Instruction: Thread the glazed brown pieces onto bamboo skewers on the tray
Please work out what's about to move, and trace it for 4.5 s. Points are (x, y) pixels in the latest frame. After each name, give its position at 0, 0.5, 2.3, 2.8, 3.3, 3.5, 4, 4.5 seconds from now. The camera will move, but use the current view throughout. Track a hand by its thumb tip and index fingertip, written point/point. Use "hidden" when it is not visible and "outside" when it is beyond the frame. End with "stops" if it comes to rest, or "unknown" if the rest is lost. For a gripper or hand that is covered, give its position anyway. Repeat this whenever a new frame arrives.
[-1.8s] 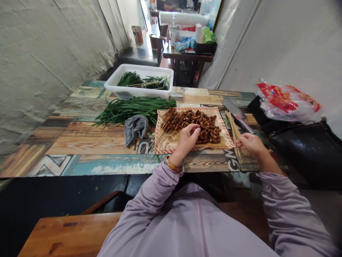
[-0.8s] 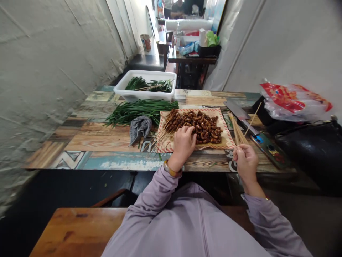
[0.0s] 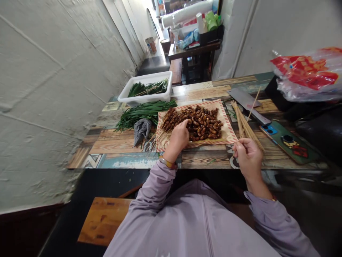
bamboo skewer: (247, 120) (247, 120) (246, 118) (244, 119) (241, 121) (244, 120) (229, 132) (228, 135)
glazed brown piece: hidden hidden hidden hidden hidden (197, 105) (206, 139) (197, 136)
left hand: (184, 129)/(188, 120) (172, 137)/(170, 139) (179, 119)/(175, 121) (183, 108)/(180, 104) (181, 105)/(180, 105) (199, 109)/(197, 110) (205, 143)/(207, 137) (196, 134)/(195, 132)

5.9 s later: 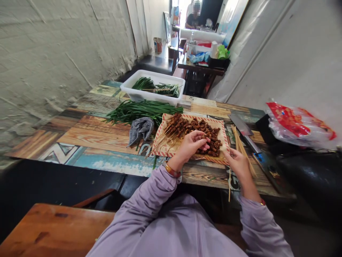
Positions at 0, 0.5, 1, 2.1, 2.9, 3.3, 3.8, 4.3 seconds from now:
bamboo skewer: (230, 173) (232, 179) (228, 172) (244, 178) (219, 165) (223, 168) (218, 166) (213, 161)
glazed brown piece: (207, 138) (208, 140) (205, 136) (207, 138) (216, 156) (219, 156) (213, 151) (208, 151)
left hand: (209, 140)/(205, 136) (212, 143)/(207, 138) (206, 135)/(204, 134) (209, 141)/(207, 135) (220, 160)/(214, 153) (222, 163)/(219, 156) (215, 155)/(212, 148) (208, 147)/(206, 145)
right hand: (225, 152)/(226, 148) (226, 158)/(226, 152) (230, 153)/(229, 148) (247, 158)/(245, 147) (218, 163)/(211, 152) (223, 165)/(215, 155) (218, 167)/(211, 158) (214, 164)/(209, 157)

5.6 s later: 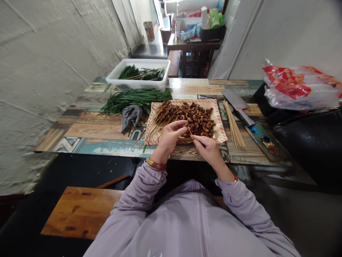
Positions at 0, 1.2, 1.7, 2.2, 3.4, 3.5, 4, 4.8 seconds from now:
bamboo skewer: (194, 138) (194, 138) (194, 136) (191, 133) stops
glazed brown piece: (187, 125) (183, 124) (183, 120) stops
left hand: (188, 129)/(188, 123) (182, 124)/(183, 122) (182, 117)/(180, 118) stops
right hand: (195, 141)/(190, 136) (195, 142)/(190, 137) (194, 139)/(189, 131) (192, 139)/(187, 131) (191, 137)/(186, 130) (191, 137)/(186, 130) (190, 135)/(185, 129) (186, 129)/(185, 130)

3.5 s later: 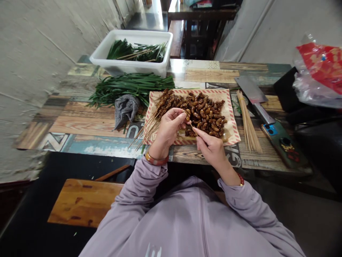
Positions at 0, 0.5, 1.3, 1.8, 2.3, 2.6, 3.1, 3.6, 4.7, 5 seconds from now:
bamboo skewer: (197, 134) (197, 135) (196, 133) (196, 131) (197, 133) (196, 133) (193, 133) (192, 134) (191, 132) (190, 130)
glazed brown piece: (188, 117) (188, 117) (188, 117) (187, 116) (186, 117) (186, 118) (184, 118) (181, 119) stops
left hand: (188, 115)/(184, 114) (189, 116)/(185, 113) (188, 115)/(185, 113) (185, 113)/(189, 113) (185, 113)/(187, 113) (185, 114)/(187, 113) (182, 114)/(186, 113) (180, 114)/(184, 115) stops
right hand: (198, 138)/(192, 129) (198, 137)/(191, 128) (193, 128)/(191, 129) (192, 130)/(189, 127) (195, 133)/(192, 131) (195, 134)/(191, 131) (192, 133)/(188, 132) (190, 133)/(187, 132) (187, 130)/(184, 130) (185, 125)/(183, 126)

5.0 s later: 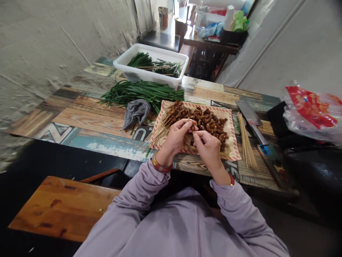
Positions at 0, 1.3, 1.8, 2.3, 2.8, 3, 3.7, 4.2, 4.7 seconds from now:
bamboo skewer: (199, 140) (209, 143) (218, 146) (218, 146) (209, 144) (207, 143) stops
glazed brown piece: (193, 128) (204, 131) (212, 137) (212, 138) (207, 137) (204, 137) (204, 136) stops
left hand: (193, 122)/(195, 123) (198, 123)/(200, 120) (195, 126)/(195, 123) (196, 126)/(196, 126) (199, 124)/(199, 120) (199, 124)/(199, 121) (198, 122)/(196, 121) (196, 124)/(196, 123) (199, 126)/(195, 122)
right hand: (196, 135)/(192, 135) (207, 140)/(202, 138) (218, 145)/(213, 142) (216, 144)/(211, 142) (211, 146)/(206, 144) (209, 147)/(204, 145) stops

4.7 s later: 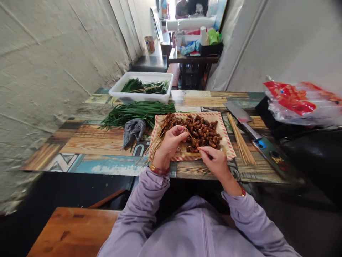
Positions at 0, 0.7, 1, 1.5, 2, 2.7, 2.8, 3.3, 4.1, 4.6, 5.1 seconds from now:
left hand: (189, 134)/(186, 130) (189, 133)/(191, 129) (189, 133)/(187, 130) (182, 128)/(179, 128) (183, 128)/(180, 129) (183, 128)/(180, 129) (183, 128)/(180, 129) (184, 129)/(181, 130) (187, 131)/(183, 131) stops

